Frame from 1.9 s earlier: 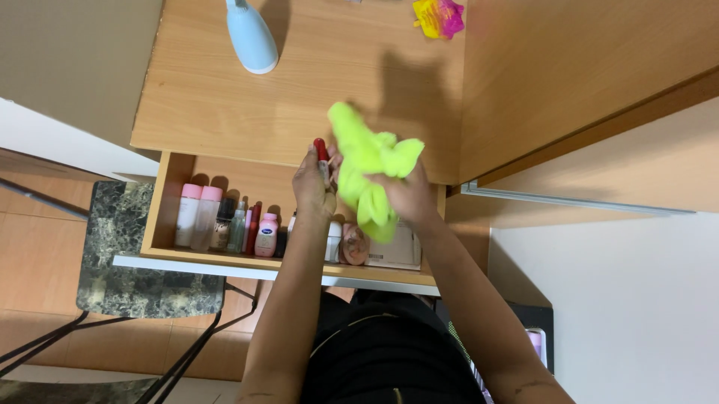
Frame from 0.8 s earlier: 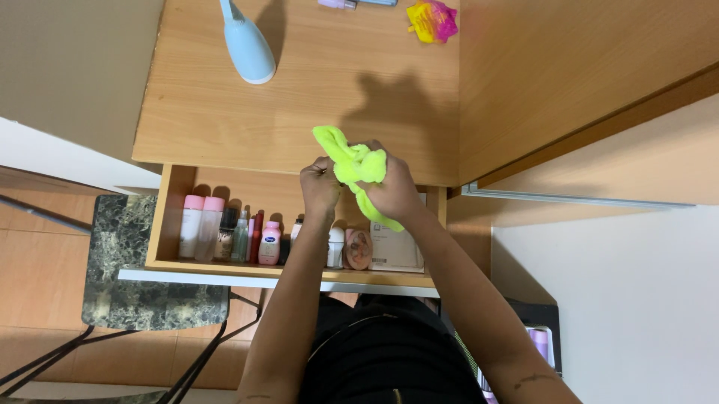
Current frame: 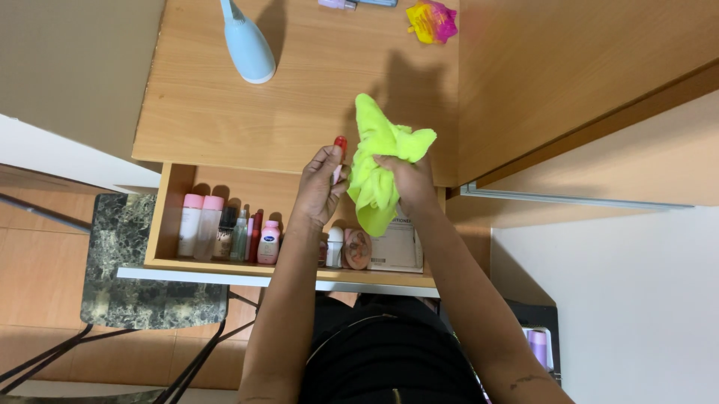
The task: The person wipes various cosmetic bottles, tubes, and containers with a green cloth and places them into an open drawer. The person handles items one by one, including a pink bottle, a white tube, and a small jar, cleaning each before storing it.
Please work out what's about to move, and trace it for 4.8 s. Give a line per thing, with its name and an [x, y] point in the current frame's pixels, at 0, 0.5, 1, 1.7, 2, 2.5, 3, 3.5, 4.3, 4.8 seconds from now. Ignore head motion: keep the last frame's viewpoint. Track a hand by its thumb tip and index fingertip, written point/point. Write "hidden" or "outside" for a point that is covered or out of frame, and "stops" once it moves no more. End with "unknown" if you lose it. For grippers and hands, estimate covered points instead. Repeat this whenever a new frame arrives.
neon green cloth: [380, 159] [358, 167] [344, 213] [328, 217] [321, 221] [393, 212] [380, 223] [377, 225] [374, 224] [370, 224]
small pink lip tint with red cap: [338, 157] [336, 175] [275, 179] [253, 214] [263, 222] [263, 219] [259, 219] [264, 225] [272, 234] hidden
left hand: [332, 147]/[341, 151] [322, 150]/[338, 132] [270, 172]/[270, 160] [260, 222]/[255, 210] [267, 223]/[264, 219] [272, 228]/[268, 225] [276, 227]/[264, 226] [272, 241]/[260, 233] [270, 232]/[267, 233] [264, 231]/[267, 222]
right hand: [375, 155]/[382, 134] [352, 178]/[357, 156] [338, 228]/[332, 204] [318, 221]/[317, 201] [312, 223]/[313, 205] [385, 211]/[389, 199] [374, 224]/[379, 209] [370, 224]/[375, 210] stops

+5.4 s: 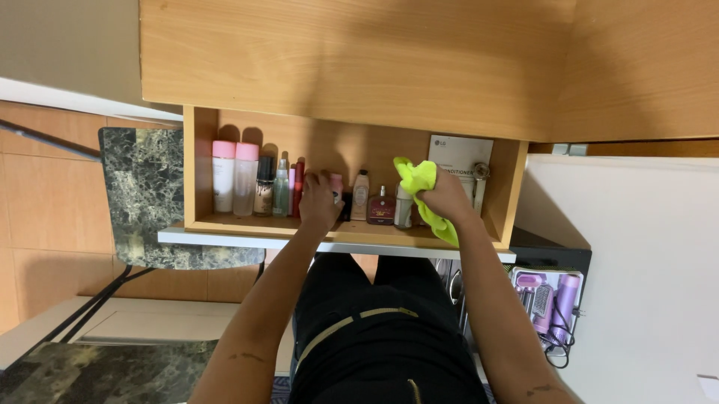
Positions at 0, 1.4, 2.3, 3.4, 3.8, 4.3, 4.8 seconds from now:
neon green cloth: [421, 191] [417, 192] [419, 192] [446, 190] [444, 192] [429, 197] [425, 197]
pink Vaseline lotion bottle: [336, 189] [330, 196] [333, 199] [326, 205] [329, 198] stops
black lipstick tube: [347, 206] [312, 164] hidden [314, 204] stops
beige bottle with dark cap: [359, 196] [359, 196] [359, 196] [370, 186] stops
left hand: [343, 204]/[321, 171] [316, 167]/[311, 155] [338, 191]/[334, 189] [360, 194]/[349, 190] [362, 196]/[365, 181] [363, 206]/[361, 202] [363, 210]/[359, 204]
right hand: [417, 195]/[420, 172] [415, 198]/[416, 178] [415, 196]/[418, 173] [439, 192]/[446, 174] [436, 195]/[441, 177] [423, 200]/[428, 180] [419, 201]/[423, 183]

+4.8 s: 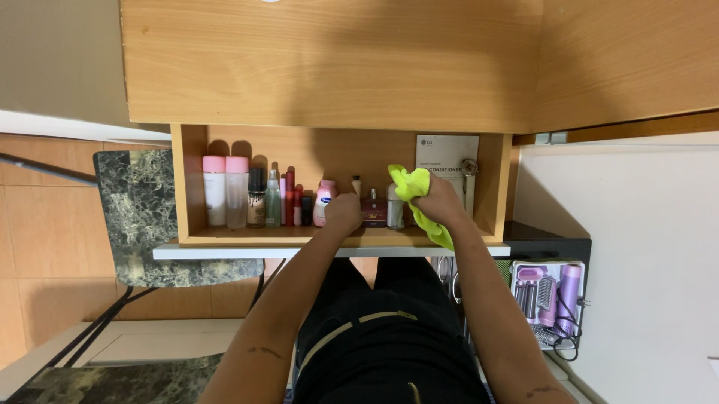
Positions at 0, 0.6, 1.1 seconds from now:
left hand: [358, 213]/[354, 207] [356, 231]/[349, 221] [335, 209]/[323, 190]
right hand: [410, 200]/[413, 182] [383, 228]/[356, 200] [380, 223]/[365, 207]

